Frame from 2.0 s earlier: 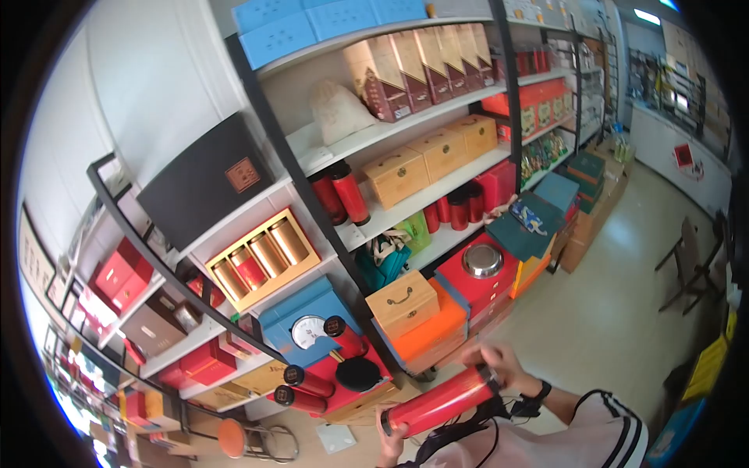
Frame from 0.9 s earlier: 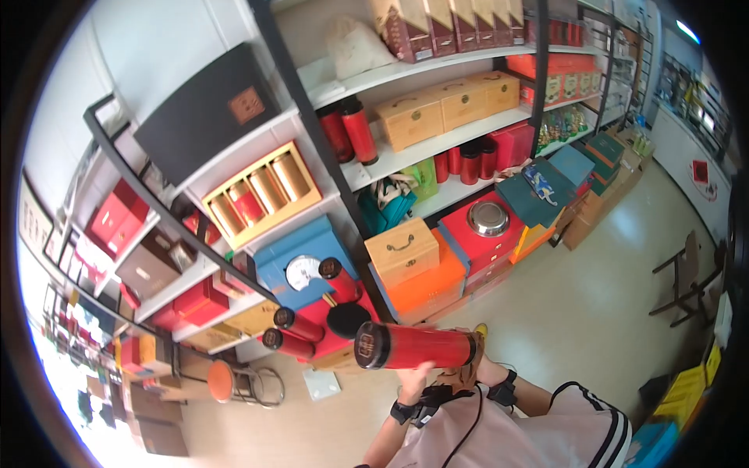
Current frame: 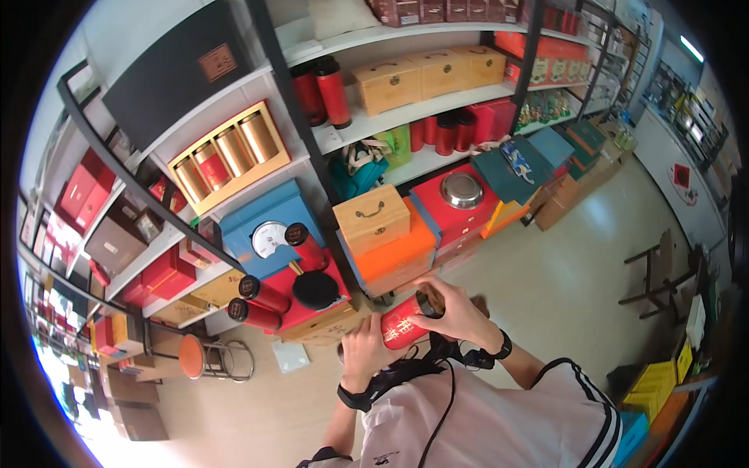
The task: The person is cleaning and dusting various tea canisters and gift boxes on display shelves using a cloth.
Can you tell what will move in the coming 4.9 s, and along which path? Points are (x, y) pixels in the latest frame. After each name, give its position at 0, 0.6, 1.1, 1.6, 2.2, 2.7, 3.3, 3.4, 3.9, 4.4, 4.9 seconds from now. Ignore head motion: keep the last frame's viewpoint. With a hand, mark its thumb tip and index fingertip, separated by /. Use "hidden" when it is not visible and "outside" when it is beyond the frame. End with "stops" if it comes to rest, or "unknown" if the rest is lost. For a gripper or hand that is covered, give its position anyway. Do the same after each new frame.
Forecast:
red tea canister with black lid: (404, 322) (398, 309) (397, 296) (412, 299) (401, 303) (411, 307) (419, 322) (419, 323) (413, 317) (404, 310) (401, 295)
brown cleaning cloth: (468, 311) (461, 300) (427, 295) (430, 292) (468, 268) (450, 279) (474, 313) (470, 313) (463, 306) (413, 307) (408, 297)
left hand: (406, 340)/(382, 317) (365, 340)/(353, 309) (411, 339)/(379, 313) (394, 343)/(363, 319) (373, 347)/(371, 319) (415, 367)/(370, 345) (360, 329)/(359, 313) (358, 324)/(373, 319) (393, 356)/(371, 331) (401, 351)/(378, 327) (397, 345)/(368, 325)
right hand: (416, 317)/(420, 288) (447, 291)/(443, 267) (389, 330)/(371, 325) (400, 328)/(381, 313) (430, 300)/(413, 279) (460, 244)/(447, 220) (473, 294)/(462, 276) (470, 301)/(461, 278) (469, 269)/(455, 269) (375, 361)/(359, 347) (386, 326)/(375, 313)

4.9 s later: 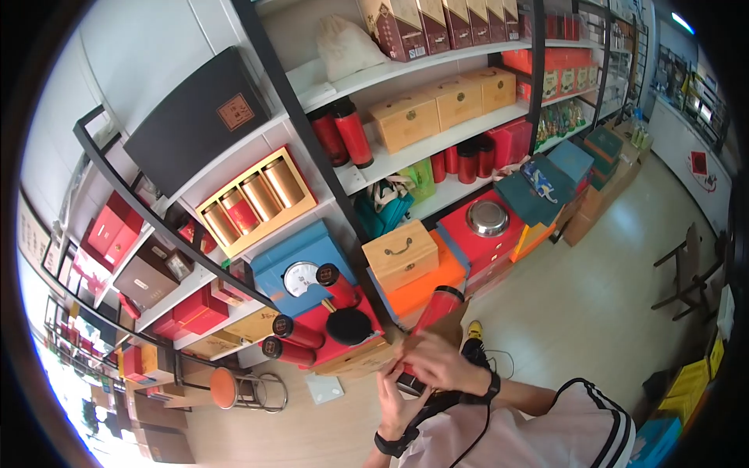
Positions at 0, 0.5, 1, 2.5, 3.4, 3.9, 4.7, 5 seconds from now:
red tea canister with black lid: (431, 333) (422, 324) (424, 225) (364, 142) stops
red tea canister with black lid: (337, 285) (337, 285) (337, 285) (337, 285) (371, 322) (467, 358) (502, 367) (489, 376)
brown cleaning cloth: (438, 335) (469, 321) (446, 243) (467, 231) (413, 264) (504, 304) (540, 293) (541, 313)
left hand: (429, 379)/(399, 362) (408, 357)/(378, 336) (411, 270)/(395, 265) (337, 274)/(305, 265) (333, 349)/(347, 336) (436, 380)/(416, 368) (516, 394)/(468, 400) (536, 387)/(465, 405)
right hand: (417, 363)/(406, 351) (465, 282)/(451, 285) (423, 243)/(419, 237) (444, 208)/(442, 200) (425, 238)/(407, 227) (520, 301)/(507, 297) (553, 314)/(548, 306) (539, 325)/(534, 319)

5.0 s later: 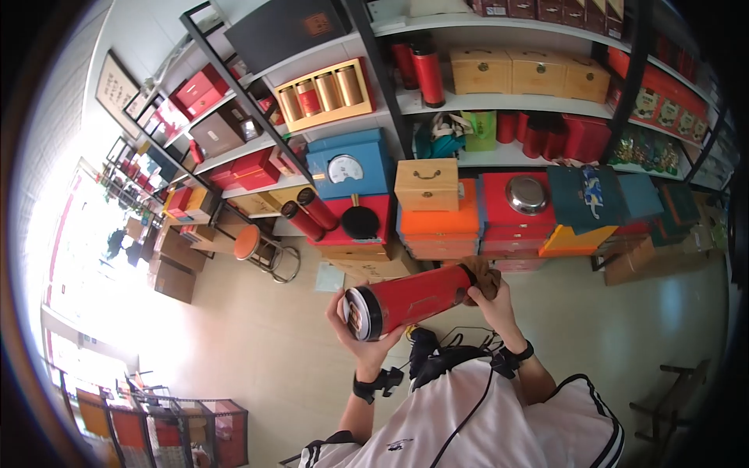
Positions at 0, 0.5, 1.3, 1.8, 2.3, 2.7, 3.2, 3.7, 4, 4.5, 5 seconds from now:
red tea canister with black lid: (407, 301) (411, 309) (407, 282) (431, 299) (440, 304) (440, 341) (454, 277) (399, 178) (393, 165) (412, 169) (479, 92)
brown cleaning cloth: (483, 278) (445, 307) (445, 313) (442, 231) (464, 254) (449, 283) (496, 246) (435, 210) (431, 189) (466, 175) (490, 110)
left hand: (406, 318)/(346, 282) (409, 316)/(405, 299) (385, 312)/(378, 277) (449, 348)/(422, 310) (451, 358)/(415, 307) (415, 392)/(434, 336) (445, 322)/(437, 271) (421, 215)/(389, 190) (414, 202)/(395, 185) (436, 188)/(432, 182) (474, 151)/(451, 126)
right hand: (470, 285)/(476, 282) (434, 348)/(444, 302) (424, 336)/(426, 286) (424, 286)/(423, 247) (443, 285)/(451, 241) (476, 294)/(455, 280) (499, 237)/(489, 227) (412, 225)/(432, 193) (409, 203)/(427, 175) (460, 177)/(463, 169) (472, 109)/(480, 97)

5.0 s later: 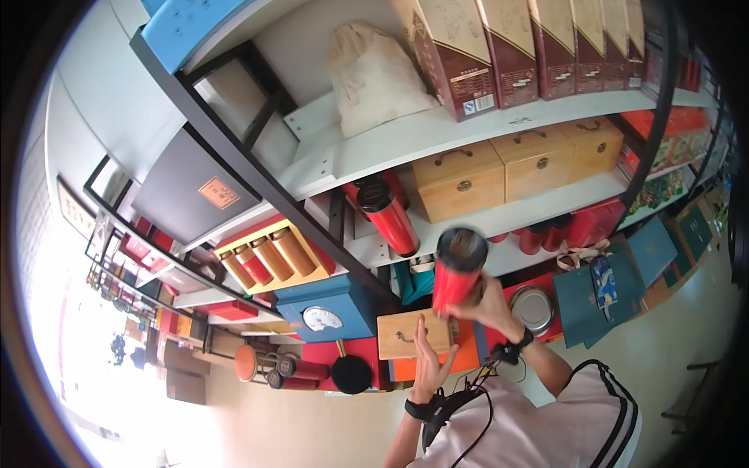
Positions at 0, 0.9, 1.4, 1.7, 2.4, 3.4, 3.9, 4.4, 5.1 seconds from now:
red tea canister with black lid: (456, 273) (421, 210) stops
red tea canister with black lid: (303, 369) (303, 369) (303, 369) (304, 368) (400, 428) outside (505, 460) (487, 447) (426, 409)
brown cleaning cloth: (474, 295) (449, 231) (488, 302) (479, 328) (473, 412) (515, 441) (536, 443) (525, 441) (431, 402)
left hand: (457, 343)/(423, 319) (375, 393)/(355, 384) (298, 374)/(275, 353) (302, 374)/(286, 353) (380, 457)/(341, 424) outside outside/(491, 465) (505, 463)/(472, 452) (402, 434)/(423, 395)
right hand: (450, 307)/(458, 268) (434, 233)/(443, 211) (483, 282)/(493, 269) (475, 317)/(490, 309) (469, 413)/(462, 397) (514, 439)/(506, 438) (540, 445)/(525, 440) (512, 443)/(514, 425) (418, 408)/(410, 375)

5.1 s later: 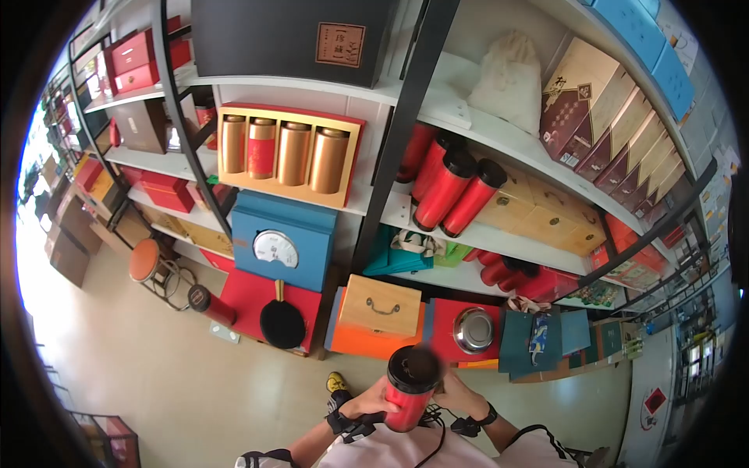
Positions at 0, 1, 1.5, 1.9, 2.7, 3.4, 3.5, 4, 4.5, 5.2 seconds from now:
red tea canister with black lid: (411, 387) (407, 374) (399, 365) (393, 371) (420, 340) (511, 269) (524, 241) (500, 206) stops
red tea canister with black lid: (212, 305) (212, 305) (212, 305) (212, 305) (212, 305) (212, 305) (212, 305) (212, 305) (212, 305) (204, 337)
brown cleaning cloth: (442, 377) (411, 335) (403, 330) (398, 335) (452, 332) (507, 300) (517, 272) (492, 243) (500, 275) (519, 380)
left hand: (396, 410)/(410, 371) (405, 399)/(403, 354) (399, 386)/(397, 351) (390, 396)/(385, 359) (419, 354)/(416, 334) (491, 301)/(468, 270) (473, 299)/(459, 279) (397, 347)/(390, 335) (225, 306)/(194, 291) (193, 340)/(173, 342)
right hand: (423, 382)/(424, 345) (431, 136)/(440, 106) (432, 139)/(436, 110) (455, 136)/(461, 117) (462, 331)/(451, 323) (500, 285)/(506, 265) (509, 257)/(517, 241) (490, 220)/(503, 209) (512, 255)/(519, 246) (560, 350)/(557, 343)

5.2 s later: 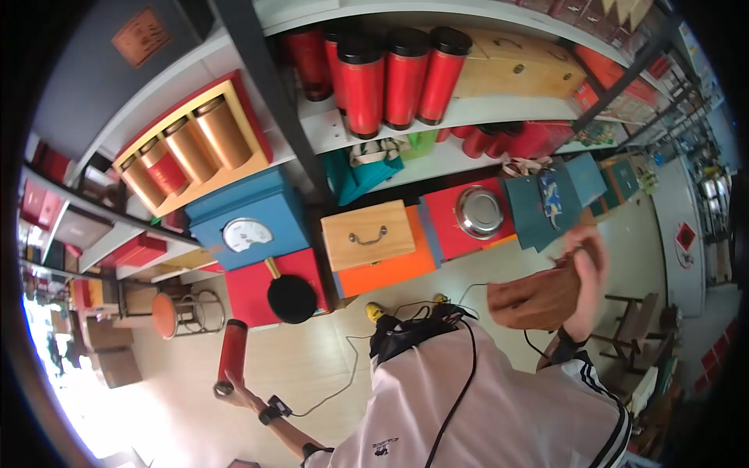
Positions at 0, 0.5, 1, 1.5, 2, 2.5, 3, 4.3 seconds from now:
red tea canister with black lid: (232, 357) (437, 357) (509, 358) (546, 369) (494, 368) (532, 344) (513, 321) (515, 318)
brown cleaning cloth: (536, 300) (502, 323) (550, 338) (581, 355) (583, 330) (559, 362) (545, 353) (537, 347)
left hand: (225, 367)/(214, 378) (395, 392)/(379, 364) (496, 387)/(474, 373) (544, 400)/(514, 374) (516, 387)/(498, 357) (540, 365)/(518, 355) (535, 359)/(514, 344) (520, 362)/(500, 351)
right hand: (580, 249)/(573, 235) (501, 293)/(484, 284) (554, 307)/(532, 310) (583, 347)/(562, 339) (592, 316)/(563, 313) (554, 366)/(556, 310) (541, 360)/(527, 318) (537, 332)/(524, 323)

